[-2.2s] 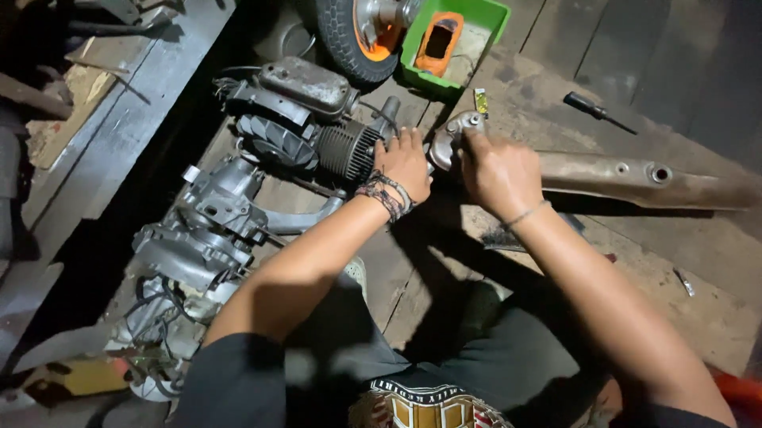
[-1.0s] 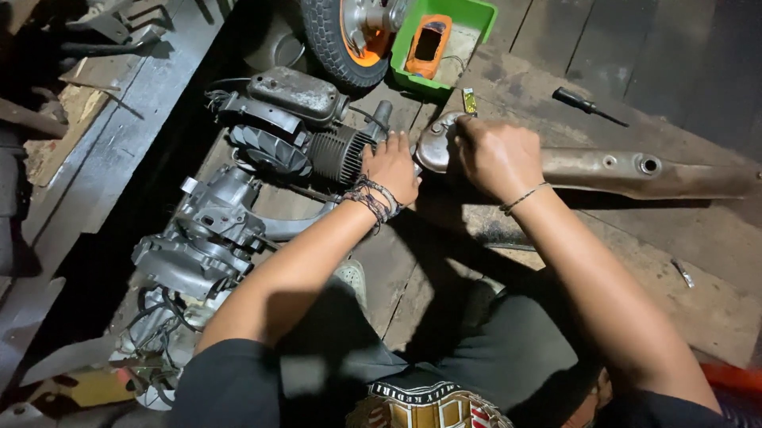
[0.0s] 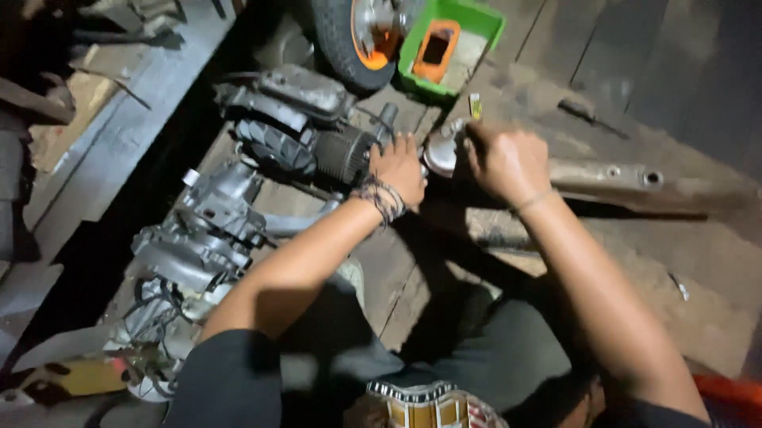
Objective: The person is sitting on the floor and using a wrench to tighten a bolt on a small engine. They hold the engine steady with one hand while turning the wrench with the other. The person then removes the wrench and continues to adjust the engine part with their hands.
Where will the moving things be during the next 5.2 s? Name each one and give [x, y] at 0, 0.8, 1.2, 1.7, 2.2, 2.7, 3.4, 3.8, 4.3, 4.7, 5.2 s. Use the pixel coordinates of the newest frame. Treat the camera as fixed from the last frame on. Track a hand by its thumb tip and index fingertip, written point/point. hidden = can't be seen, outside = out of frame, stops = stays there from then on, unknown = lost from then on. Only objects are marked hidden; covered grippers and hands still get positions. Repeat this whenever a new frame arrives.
small folded piece of dark sandpaper: [463, 137] [457, 134] [454, 143] [456, 143] [452, 143] [453, 143] [461, 142] [466, 142] [520, 122] [472, 137] [469, 141]
right hand: [467, 146]/[470, 130] [466, 150]/[465, 136] [458, 157]/[463, 147] [459, 158]/[459, 141] [457, 153]/[458, 137] [456, 157]/[458, 138] [465, 155]/[465, 139] [471, 149]/[470, 135] [519, 135]/[527, 126] [476, 150]/[483, 138] [466, 161]/[477, 140]

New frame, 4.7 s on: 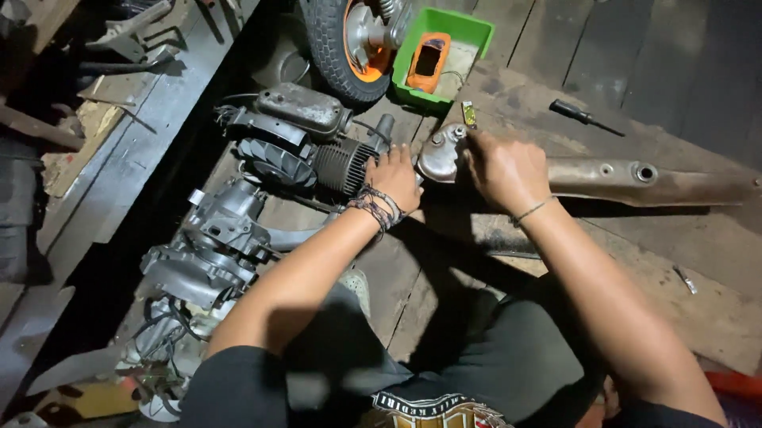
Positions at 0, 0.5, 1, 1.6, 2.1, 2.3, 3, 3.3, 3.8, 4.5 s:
small folded piece of dark sandpaper: [464, 144] [462, 146] [478, 151] [489, 131] [487, 122] [485, 123] [450, 157] [448, 152] [451, 143] [603, 229]
right hand: [469, 156]/[475, 144] [460, 167]/[470, 146] [477, 163]/[478, 148] [486, 141]/[491, 132] [487, 132]/[487, 120] [485, 133]/[487, 121] [457, 172]/[456, 150] [457, 167]/[456, 146] [455, 154]/[461, 141] [609, 228]/[622, 229]

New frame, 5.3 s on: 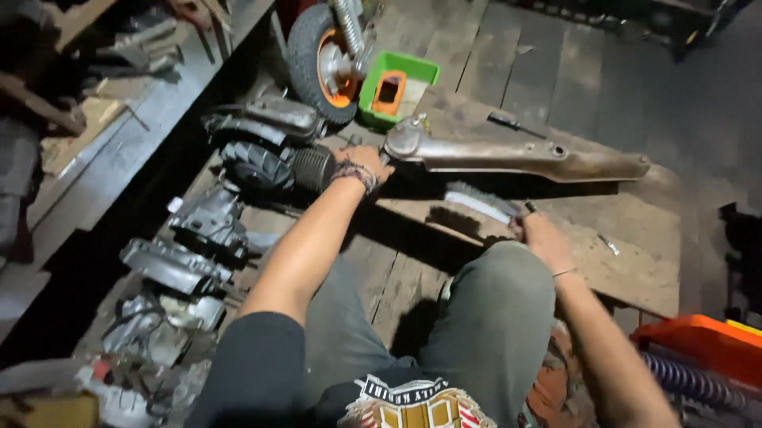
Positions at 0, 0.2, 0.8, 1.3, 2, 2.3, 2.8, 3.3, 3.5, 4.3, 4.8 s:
wire brush with red handle: [492, 210] [502, 182] [386, 86] [378, 106] [426, 115] [401, 100] [395, 104] [385, 104] [422, 86] [397, 117] [395, 112]
left hand: [390, 168]/[368, 156] [392, 166]/[370, 167] [393, 168]/[375, 180] [387, 167]/[372, 180] [390, 164]/[376, 177] stops
right hand: [514, 238]/[522, 235] [529, 199]/[530, 198] [404, 97]/[418, 110] [393, 116]/[405, 125] [443, 115]/[464, 133] [417, 111]/[433, 118] [414, 117]/[426, 122] [402, 120]/[416, 125] [442, 96]/[453, 109] [414, 125]/[434, 145] [410, 122]/[427, 138]

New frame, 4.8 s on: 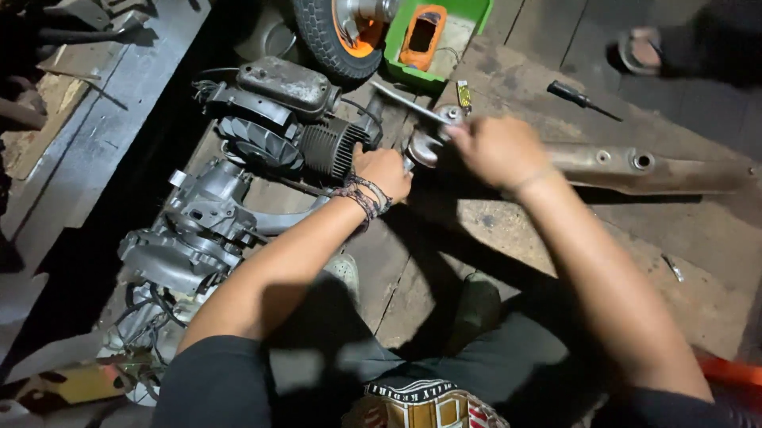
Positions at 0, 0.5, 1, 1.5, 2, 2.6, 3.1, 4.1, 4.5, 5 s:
wire brush with red handle: [423, 111] [426, 109] [419, 106] [430, 108] [426, 108] [420, 88] [416, 95] [400, 100] [420, 107] [426, 113]
right hand: [442, 132]/[462, 148] [448, 122]/[473, 142] [441, 128]/[464, 146] [453, 128]/[472, 147] [448, 120]/[481, 157] [437, 114]/[459, 133] [434, 121]/[462, 134] [417, 122]/[437, 133] [440, 122]/[467, 142] [447, 134]/[468, 151]

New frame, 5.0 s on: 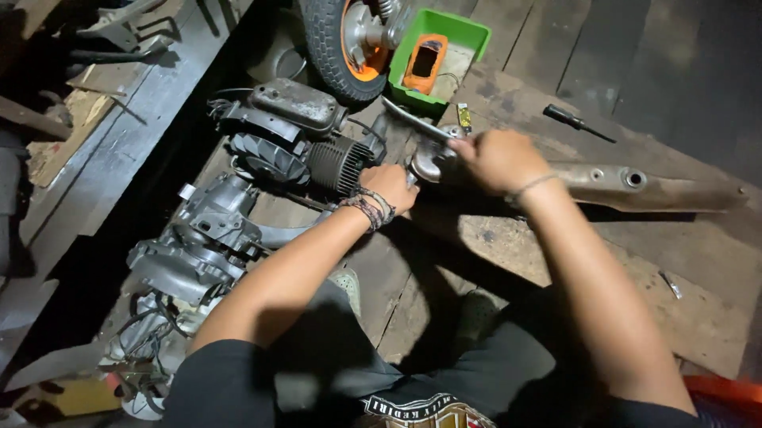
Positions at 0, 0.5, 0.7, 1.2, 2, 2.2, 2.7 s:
wire brush with red handle: [427, 128] [441, 123] [433, 108] [418, 110] [439, 138] [418, 122] [412, 121]
right hand: [447, 148]/[468, 165] [464, 144]/[487, 161] [452, 133]/[473, 149] [439, 132]/[459, 151] [463, 155]/[482, 167] [443, 139]/[462, 147] [435, 141]/[459, 149]

